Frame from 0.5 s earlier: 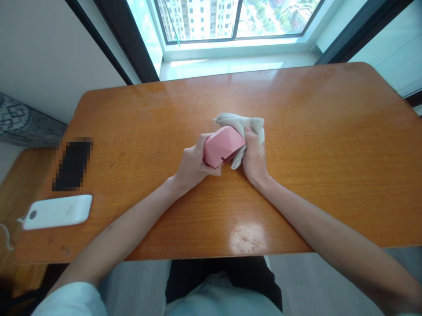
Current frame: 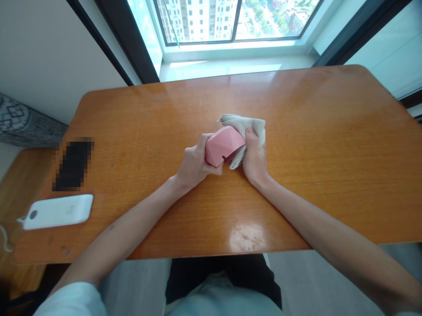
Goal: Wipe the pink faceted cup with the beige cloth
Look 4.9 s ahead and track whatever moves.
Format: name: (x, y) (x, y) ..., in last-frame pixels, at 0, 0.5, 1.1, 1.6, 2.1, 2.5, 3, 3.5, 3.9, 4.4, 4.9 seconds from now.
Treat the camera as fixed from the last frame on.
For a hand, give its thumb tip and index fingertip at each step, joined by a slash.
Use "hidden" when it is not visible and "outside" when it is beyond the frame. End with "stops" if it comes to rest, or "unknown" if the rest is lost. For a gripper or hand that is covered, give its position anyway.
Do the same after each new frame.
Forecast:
pink faceted cup: (224, 146) (210, 159) (225, 145) (224, 147) (224, 145) (225, 144) (230, 146) (226, 148) (221, 154) (215, 156) (208, 159)
beige cloth: (244, 131) (222, 142) (242, 131) (252, 126) (218, 142) (243, 127) (249, 128) (252, 130) (243, 135) (219, 148) (223, 145)
left hand: (220, 162)/(216, 140) (226, 161)/(215, 149) (220, 162)/(215, 140) (221, 163)/(216, 141) (225, 160)/(215, 153) (220, 160)/(216, 139) (229, 165)/(219, 138) (230, 164)/(224, 134) (229, 168)/(222, 137) (221, 160)/(210, 160) (229, 166)/(216, 150)
right hand: (252, 129)/(231, 125) (208, 167)/(203, 139) (246, 121)/(235, 132) (241, 141)/(233, 114) (211, 161)/(203, 133) (246, 122)/(235, 137) (250, 122)/(237, 129) (246, 138)/(236, 121) (238, 145)/(228, 126) (210, 173)/(202, 146) (216, 167)/(210, 138)

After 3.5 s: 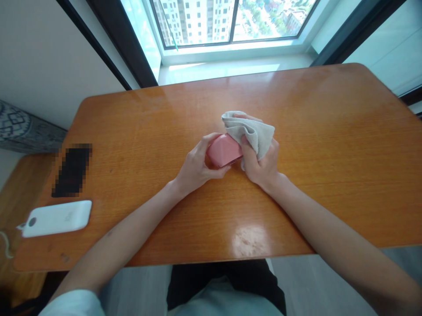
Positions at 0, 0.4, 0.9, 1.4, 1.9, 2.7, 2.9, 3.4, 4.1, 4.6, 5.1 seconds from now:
pink faceted cup: (224, 151) (219, 157) (213, 159) (206, 162) (212, 160) (207, 158) (205, 159) (205, 159) (207, 155) (213, 156) (206, 155)
beige cloth: (249, 133) (240, 138) (216, 152) (220, 149) (227, 146) (220, 148) (220, 149) (220, 147) (222, 146) (224, 141) (221, 145)
left hand: (228, 167)/(221, 137) (228, 171)/(219, 139) (220, 163)/(208, 163) (228, 169)/(215, 153) (227, 169)/(214, 147) (225, 164)/(214, 144) (225, 163)/(214, 147) (225, 166)/(213, 146) (226, 168)/(213, 142) (222, 164)/(211, 138) (225, 166)/(211, 141)
right hand: (243, 141)/(232, 124) (236, 148)/(224, 130) (208, 177)/(199, 150) (214, 171)/(206, 142) (219, 165)/(208, 140) (229, 173)/(208, 137) (216, 170)/(206, 138) (216, 167)/(205, 141) (209, 172)/(209, 136) (220, 148)/(209, 135) (212, 161)/(204, 136)

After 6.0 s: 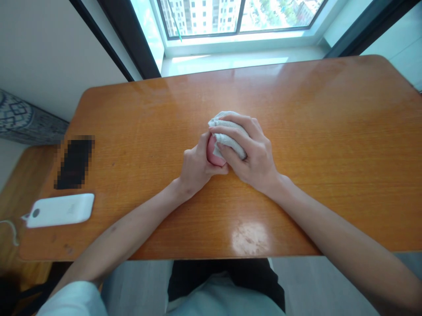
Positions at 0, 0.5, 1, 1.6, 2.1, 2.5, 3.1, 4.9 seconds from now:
pink faceted cup: (214, 152) (222, 144) (216, 151) (227, 146) (227, 148) (227, 146) (227, 144) hidden
beige cloth: (228, 137) (244, 129) (229, 136) (266, 121) (240, 127) (224, 141) (245, 132) (224, 137)
right hand: (221, 146)/(209, 132) (256, 115)/(226, 109) (226, 145)/(214, 131) (293, 121)/(268, 90) (247, 117)/(223, 123) (211, 165)/(196, 148) (257, 117)/(234, 132) (210, 159)/(195, 141)

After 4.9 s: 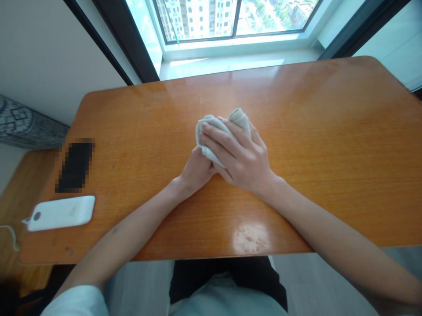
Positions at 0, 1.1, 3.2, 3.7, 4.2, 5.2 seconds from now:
pink faceted cup: hidden (219, 148) (226, 153) (217, 157) (216, 151) (210, 160)
beige cloth: (222, 137) (233, 132) (239, 129) (230, 132) stops
right hand: (209, 159)/(194, 141) (227, 139)/(219, 117) (244, 132)/(226, 120) (223, 157)/(208, 141) (230, 136)/(214, 120) (213, 157)/(198, 137)

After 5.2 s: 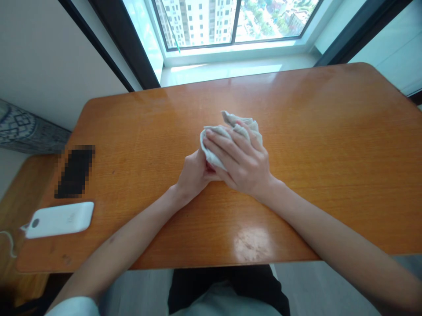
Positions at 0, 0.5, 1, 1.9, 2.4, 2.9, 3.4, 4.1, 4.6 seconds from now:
pink faceted cup: (210, 166) (226, 150) hidden hidden (225, 149) (229, 151) (210, 162) (214, 157) (221, 147)
beige cloth: (229, 140) (243, 142) (232, 145) (229, 151) (241, 134) (248, 134) (223, 149) (228, 149) (243, 141)
left hand: (227, 167)/(216, 154) (215, 169)/(213, 152) (224, 164)/(215, 156) (218, 161)/(215, 153) (217, 168)/(213, 153) (224, 165)/(222, 139) (224, 165)/(213, 149) (221, 164)/(214, 145) (216, 160)/(209, 144)
right hand: (212, 164)/(198, 144) (245, 125)/(228, 135) (208, 165)/(193, 145) (200, 179)/(184, 162) (249, 121)/(234, 146) (257, 129)/(233, 128) (225, 163)/(212, 140) (225, 158)/(215, 136) (242, 125)/(228, 126)

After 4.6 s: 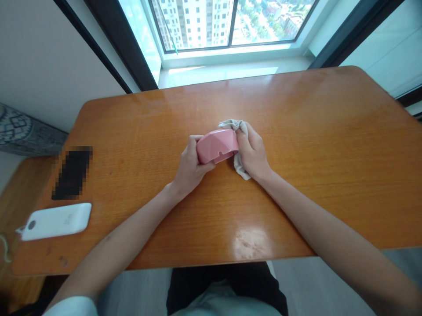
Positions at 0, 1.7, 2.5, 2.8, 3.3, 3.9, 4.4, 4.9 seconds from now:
pink faceted cup: (218, 147) (221, 152) (219, 153) (221, 151) (214, 148) (209, 154) (220, 148) (199, 174)
beige cloth: (238, 141) (239, 134) (237, 135) (237, 137) (234, 135) (225, 136) (237, 131) (214, 152)
right hand: (237, 125)/(224, 127) (247, 124)/(227, 131) (243, 125)/(224, 130) (243, 132)/(222, 133) (238, 123)/(220, 130) (220, 146)/(207, 123) (244, 126)/(226, 126) (206, 172)/(189, 147)

